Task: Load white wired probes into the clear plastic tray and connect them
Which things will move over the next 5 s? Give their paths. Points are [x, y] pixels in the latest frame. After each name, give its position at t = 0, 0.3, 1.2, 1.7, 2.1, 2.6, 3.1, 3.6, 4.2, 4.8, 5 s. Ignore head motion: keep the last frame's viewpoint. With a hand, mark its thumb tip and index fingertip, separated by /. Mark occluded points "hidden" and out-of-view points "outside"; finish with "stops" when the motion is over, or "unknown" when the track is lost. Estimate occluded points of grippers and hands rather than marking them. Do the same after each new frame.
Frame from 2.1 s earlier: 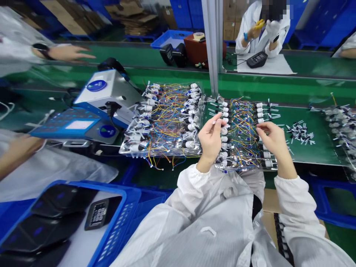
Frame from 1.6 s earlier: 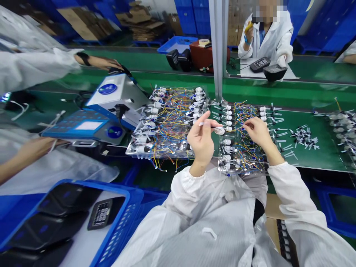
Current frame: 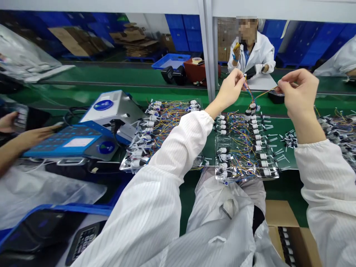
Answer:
white wired probe: [252, 109] [265, 112] [283, 116] [238, 131] [233, 136] [231, 134] [221, 137] [224, 140] [224, 141] [221, 141] [220, 139]
left hand: [248, 73]/[243, 78] [253, 68]/[250, 74] [270, 96]/[269, 100] [251, 129]/[250, 124] [240, 140]/[241, 127] [235, 141]/[237, 121] [220, 142]/[220, 140] [219, 137]/[223, 134] [218, 135]/[218, 134] [214, 134]/[214, 133] [215, 136]/[215, 136]
right hand: [276, 80]/[282, 80] [285, 75]/[292, 75] [326, 52]/[336, 60] [296, 91]/[303, 92] [233, 134]/[237, 124] [234, 133]/[236, 130] [286, 128]/[292, 129] [297, 129]/[301, 124] [296, 122]/[301, 118] [292, 109]/[297, 107] [276, 114]/[280, 109]

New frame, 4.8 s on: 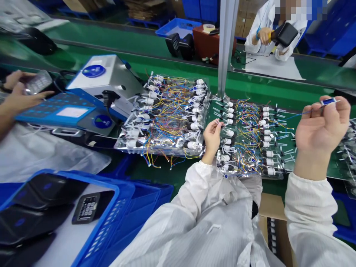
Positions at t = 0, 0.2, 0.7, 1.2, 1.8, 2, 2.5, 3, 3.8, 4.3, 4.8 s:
white wired probe: hidden hidden [261, 121] [261, 121] [261, 121] [261, 121] [261, 121] [267, 114] [280, 97] [254, 97] [248, 120]
left hand: [220, 124]/[220, 122] [220, 126]/[221, 126] [227, 132]/[229, 132] [229, 133]/[230, 134] [229, 134]/[230, 132] [229, 134]/[230, 134] [230, 136]/[231, 136] [224, 134]/[228, 132] [292, 103]/[289, 91] [237, 40]/[259, 57] [228, 110]/[234, 106]
right hand: [328, 106]/[339, 104] [304, 110]/[312, 104] [232, 132]/[232, 129] [230, 133]/[230, 133] [230, 134]/[232, 134] [230, 135]/[233, 136] [231, 136]/[234, 137] [246, 130]/[244, 128] [300, 96]/[303, 95] [255, 130]/[256, 125] [330, 127]/[337, 121]

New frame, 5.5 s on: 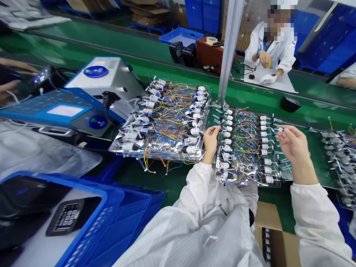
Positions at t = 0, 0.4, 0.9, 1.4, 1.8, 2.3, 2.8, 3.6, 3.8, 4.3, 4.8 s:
white wired probe: [228, 129] [228, 129] [228, 129] [228, 129] [228, 129] [228, 129] [228, 129] [241, 120] [235, 117] [235, 97] [236, 120]
left hand: [218, 127]/[218, 127] [227, 131]/[226, 130] [228, 133]/[229, 134] [229, 134]/[230, 134] [230, 135]/[230, 134] [232, 138]/[232, 138] [222, 131]/[220, 125] [236, 114]/[237, 116] [226, 111]/[228, 110] [180, 58]/[192, 69] [226, 106]/[225, 103]
right hand: [282, 130]/[283, 129] [235, 130]/[236, 129] [231, 133]/[231, 132] [231, 135]/[230, 135] [232, 136]/[233, 135] [233, 139]/[234, 139] [235, 141]/[235, 138] [259, 147]/[258, 144] [267, 134]/[265, 133] [239, 122]/[237, 125] [301, 124]/[305, 127]

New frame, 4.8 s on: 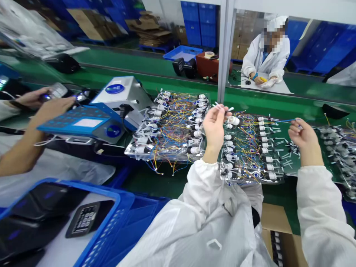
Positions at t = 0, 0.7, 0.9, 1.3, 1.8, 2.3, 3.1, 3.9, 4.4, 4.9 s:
white wired probe: [234, 121] [227, 129] stops
left hand: [223, 108]/[222, 106] [224, 124]/[223, 123] [225, 125]/[225, 124] [228, 127]/[229, 128] [228, 128]/[229, 129] [228, 129]/[229, 129] [229, 130]/[229, 128] [223, 125]/[225, 124] [220, 123]/[215, 120] [233, 114]/[232, 113]
right hand: [294, 120]/[299, 123] [277, 114]/[283, 109] [238, 123]/[241, 119] [230, 126]/[231, 126] [230, 126]/[231, 127] [230, 128]/[230, 128] [230, 129]/[232, 129] [232, 126]/[232, 125] [232, 133]/[228, 131] [253, 124]/[251, 122]

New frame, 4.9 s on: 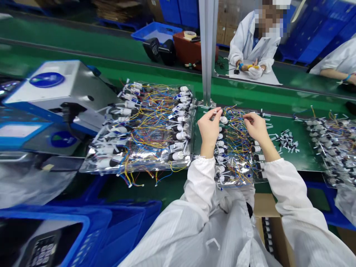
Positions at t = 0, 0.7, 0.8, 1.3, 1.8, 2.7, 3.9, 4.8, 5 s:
white wired probe: [224, 119] [209, 113] [212, 104] [224, 112] [218, 117] [218, 118] [221, 121] stops
left hand: [222, 111]/[221, 109] [172, 77]/[179, 70] [152, 62]/[163, 52] [201, 95]/[205, 94] [212, 112]/[210, 114] [216, 117]/[216, 115] [219, 120]/[219, 118] [221, 122]/[221, 121] [222, 122]/[221, 123]
right hand: [245, 120]/[243, 117] [227, 129]/[222, 121] [224, 127]/[221, 122] [282, 110]/[287, 110] [286, 113]/[289, 111] [222, 118]/[223, 115] [224, 118]/[225, 118] [222, 121]/[222, 122] [221, 122]/[221, 123]

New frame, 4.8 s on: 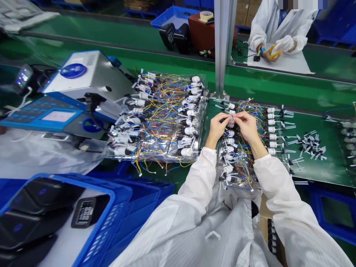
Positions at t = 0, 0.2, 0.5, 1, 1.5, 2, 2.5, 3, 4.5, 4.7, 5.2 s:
left hand: [232, 118]/[232, 117] [233, 119]/[233, 119] [233, 118]/[233, 114] [233, 119]/[231, 114] [220, 111]/[225, 111] [210, 122]/[213, 121] [214, 111]/[212, 108] [229, 109]/[228, 108] unknown
right hand: [234, 118]/[234, 119] [233, 119]/[233, 119] [234, 118]/[235, 118] [233, 119]/[237, 119] [235, 116]/[237, 117] [237, 121]/[234, 118] [240, 135]/[240, 138] [253, 120]/[253, 123] [242, 107]/[243, 106] [253, 103]/[255, 102] [271, 100]/[270, 95]

